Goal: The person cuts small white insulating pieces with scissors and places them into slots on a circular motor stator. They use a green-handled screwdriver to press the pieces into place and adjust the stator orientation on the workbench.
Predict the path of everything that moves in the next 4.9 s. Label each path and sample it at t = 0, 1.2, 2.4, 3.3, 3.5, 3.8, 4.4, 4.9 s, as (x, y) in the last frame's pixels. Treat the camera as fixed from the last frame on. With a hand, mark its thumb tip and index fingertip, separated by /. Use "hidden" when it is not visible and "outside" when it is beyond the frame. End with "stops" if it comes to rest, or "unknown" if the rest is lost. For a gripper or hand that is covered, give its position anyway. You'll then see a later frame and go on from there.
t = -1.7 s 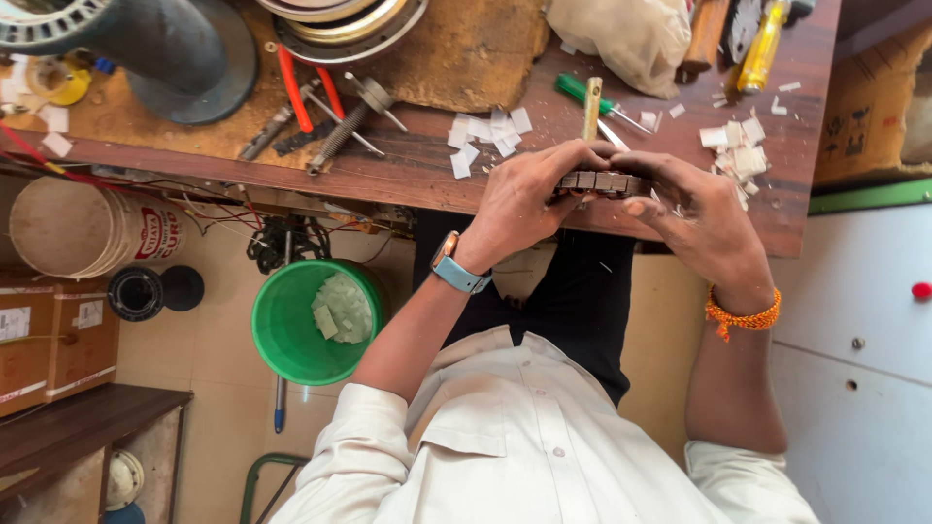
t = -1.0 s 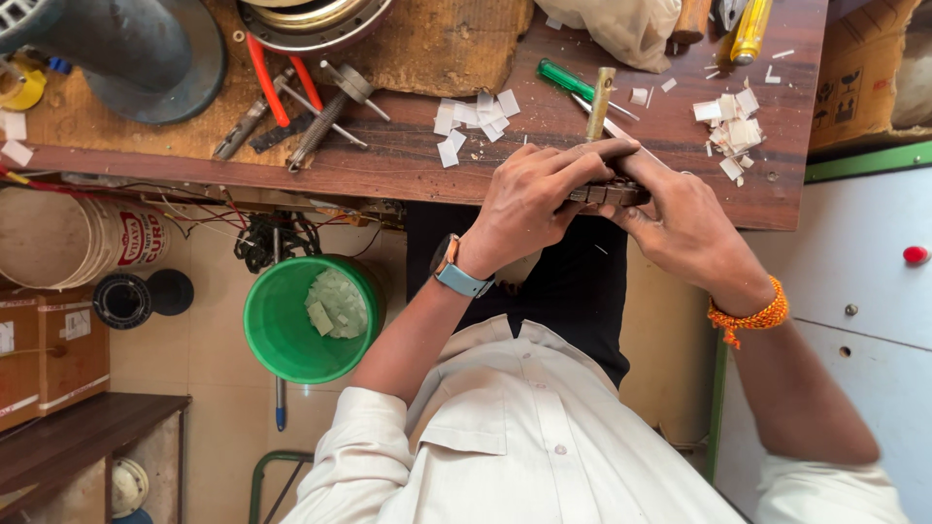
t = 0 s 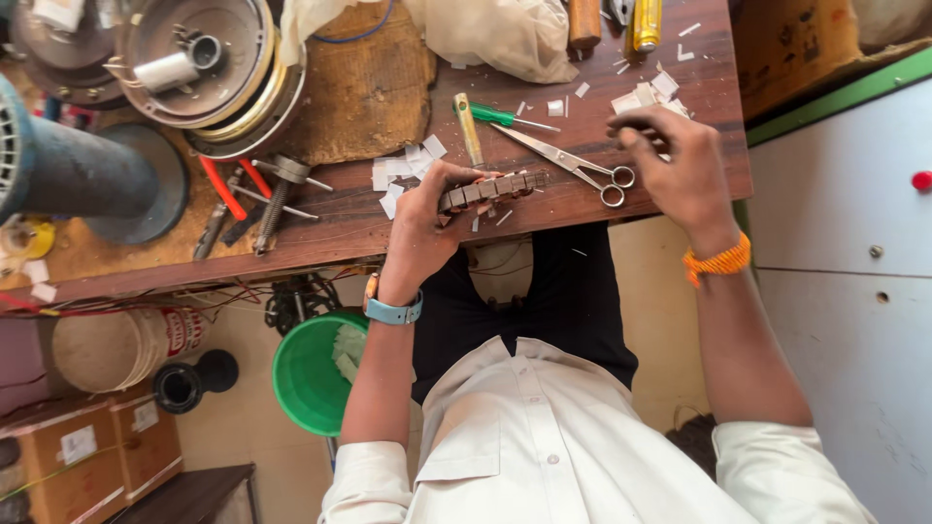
circular motor stator with shaft: (492, 189) (507, 167) (530, 163) (559, 154) (565, 149) (562, 152) (549, 152) (538, 159)
small white insulating piece: hidden (531, 178) (538, 174) (560, 167) (564, 166) hidden hidden hidden
left hand: (483, 204)/(473, 177) (510, 191)/(501, 150) (526, 184)/(526, 144) (552, 181)/(553, 134) (559, 180)/(557, 134) (558, 180)/(555, 134) (547, 175)/(550, 129) (529, 185)/(535, 142)
right hand: (623, 133)/(615, 121) (536, 168)/(544, 168) (553, 174)/(549, 167) (592, 180)/(567, 169) (595, 178)/(570, 165) (589, 179)/(566, 169) (575, 180)/(548, 172) (567, 191)/(541, 175)

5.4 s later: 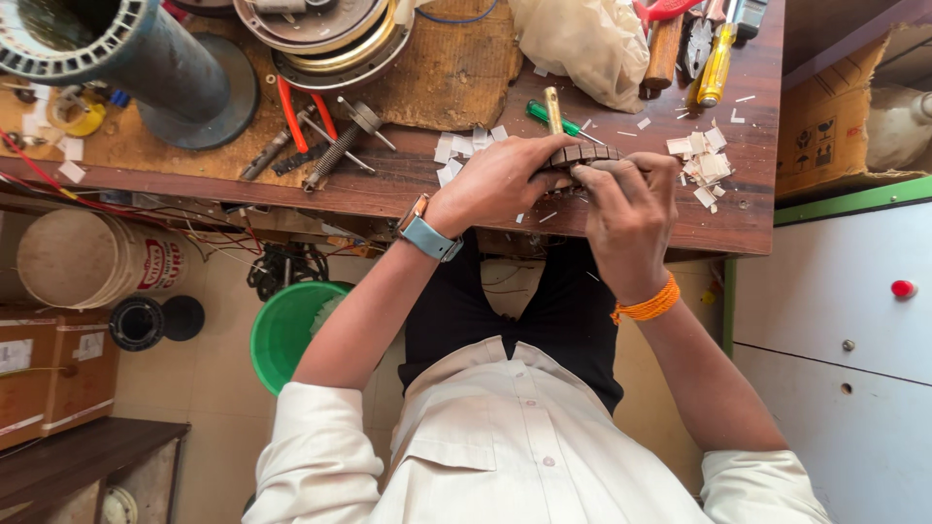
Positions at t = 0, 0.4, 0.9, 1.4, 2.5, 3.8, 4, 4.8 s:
circular motor stator with shaft: (578, 156) (572, 186) (552, 205) (555, 222) (560, 238) (529, 234) (531, 241) (543, 271)
left hand: (564, 182)/(577, 139) (561, 210)/(573, 159) (562, 228)/(549, 187) (562, 243)/(550, 204) (555, 262)/(560, 215) (511, 250)/(520, 214) (518, 259)/(528, 223) (531, 291)/(523, 257)
right hand: (590, 183)/(584, 169) (567, 216)/(581, 157) (557, 223)/(571, 173) (560, 237)/(569, 191) (566, 249)/(585, 202) (549, 243)/(558, 207) (551, 250)/(560, 215) (567, 275)/(576, 257)

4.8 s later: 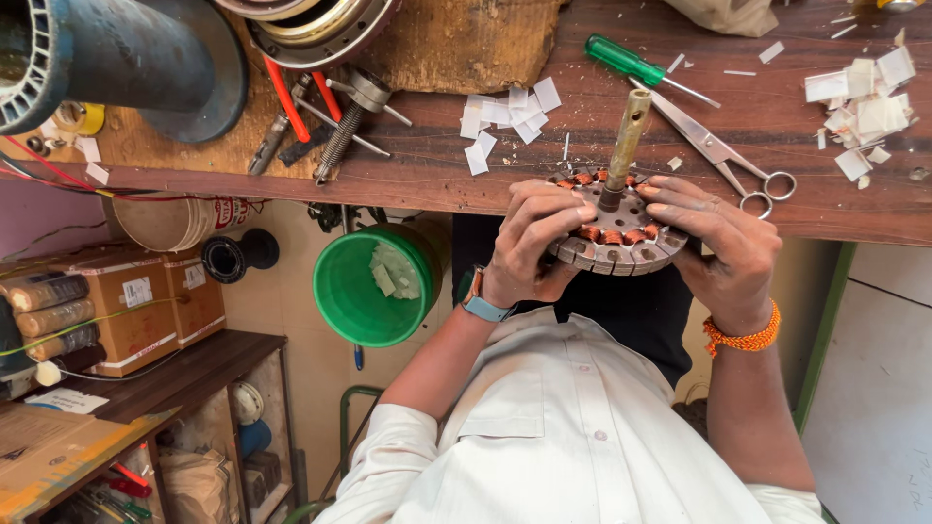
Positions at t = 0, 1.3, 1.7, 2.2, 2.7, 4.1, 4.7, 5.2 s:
circular motor stator with shaft: (612, 223) (616, 204) (617, 225) (623, 218) (622, 161) (603, 115) (613, 110) (614, 119)
green-handled screwdriver: (644, 70) (644, 70) (644, 70) (644, 70) (644, 70) (683, 20) (860, 182) (754, 175)
left hand: (595, 247)/(585, 212) (592, 238)/(597, 180) (591, 268)/(602, 207) (606, 260)/(612, 216) (660, 259)/(561, 127) (597, 156)/(612, 109) (616, 137)/(612, 89) (624, 148)/(621, 99)
right hand: (644, 222)/(657, 203) (656, 198)/(662, 174) (653, 210)/(661, 200) (653, 209)/(668, 194) (633, 208)/(664, 165) (676, 43)/outside (799, 140)/(867, 89) (719, 141)/(763, 90)

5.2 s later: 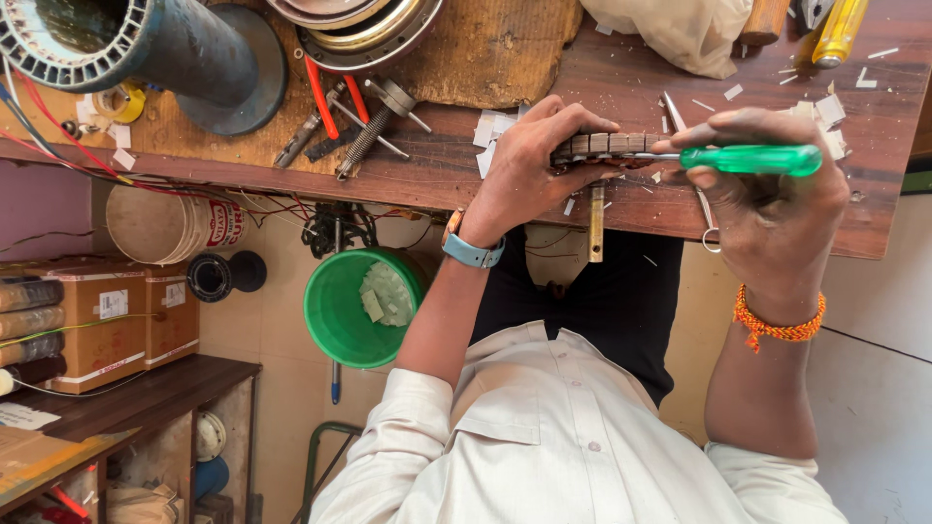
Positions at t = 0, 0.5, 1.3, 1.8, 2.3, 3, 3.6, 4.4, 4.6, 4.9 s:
circular motor stator with shaft: (604, 147) (599, 150) (626, 162) (631, 163) (634, 159) (621, 139) (622, 153) (591, 126) (596, 128) (572, 131)
green-handled screwdriver: (725, 159) (682, 166) (796, 187) (766, 194) (746, 205) (726, 186) (695, 188) (772, 159) (769, 143) (671, 167)
left hand: (612, 173)/(611, 129) (614, 177)/(610, 133) (633, 183)/(630, 143) (643, 185)/(635, 147) (649, 180)/(636, 142) (626, 166)/(620, 125) (634, 177)/(631, 136) (591, 153)/(581, 109) (580, 142)/(581, 95) (568, 120)/(568, 61)
right hand: (694, 158)/(728, 117) (641, 176)/(670, 110) (769, 193)/(813, 143) (729, 181)/(771, 169) (701, 173)/(743, 181) (684, 173)/(712, 156) (653, 172)/(676, 159) (738, 142)/(770, 130) (734, 130)/(749, 120) (645, 163)/(639, 148)

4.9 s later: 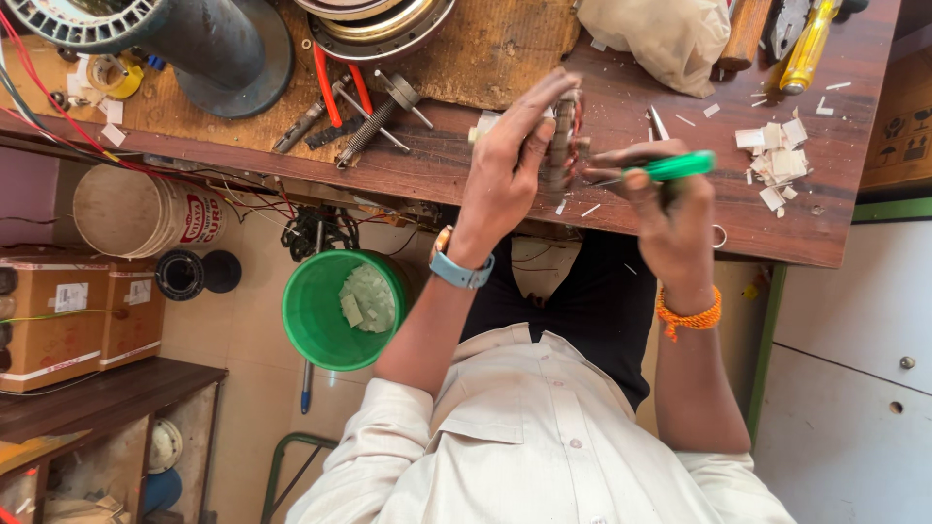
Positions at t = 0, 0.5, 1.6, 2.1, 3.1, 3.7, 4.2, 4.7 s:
circular motor stator with shaft: (565, 138) (608, 141) (589, 175) (604, 163) (607, 168) (619, 170) (613, 165) (619, 180)
green-handled screwdriver: (658, 170) (699, 178) (682, 186) (729, 199) (688, 180) (693, 235) (704, 116) (607, 88)
left hand: (561, 128)/(564, 73) (587, 169)/(578, 114) (606, 204)/(618, 156) (594, 181)/(614, 140) (600, 197)/(622, 143) (614, 199)/(633, 157) (618, 181)/(630, 149) (616, 191)/(633, 162)
right hand: (633, 169)/(626, 157) (666, 181)/(667, 163) (646, 183)/(663, 166) (685, 197)/(697, 181) (645, 181)/(670, 153) (653, 209)/(665, 202) (688, 127)/(701, 102) (647, 194)/(636, 149)

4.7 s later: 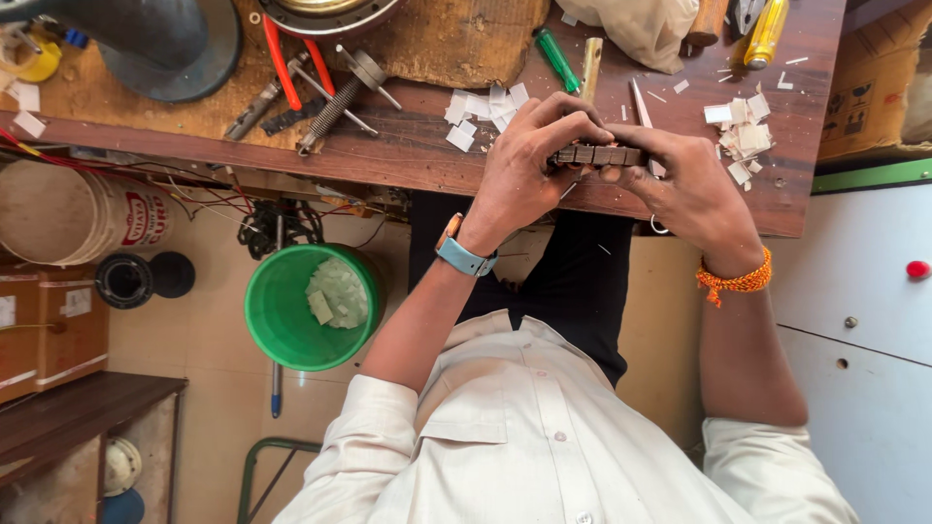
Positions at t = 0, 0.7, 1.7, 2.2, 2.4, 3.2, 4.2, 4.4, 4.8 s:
circular motor stator with shaft: (594, 156) (600, 165) (562, 110) stops
steel scissors: (652, 157) (652, 157) (652, 157) (652, 157) (652, 157) (652, 157) (652, 157) (691, 218) (680, 296)
small white insulating piece: hidden hidden hidden hidden hidden (693, 239) (602, 229) (606, 220) (615, 233)
left hand: (588, 169)/(604, 138) (590, 179)/(612, 150) (435, 147)/(430, 130) (441, 128)/(435, 101) (409, 117)/(395, 89) (548, 285)/(544, 272) (596, 231)/(598, 220) (601, 224)/(608, 203) (610, 222)/(614, 222)
right hand: (617, 171)/(605, 126) (618, 188)/(609, 159) (663, 124)/(681, 92) (801, 196)/(795, 191) (707, 154)/(709, 131) (693, 245)/(708, 239) (641, 234)/(679, 197) (644, 254)/(689, 203) (615, 357)/(590, 307)

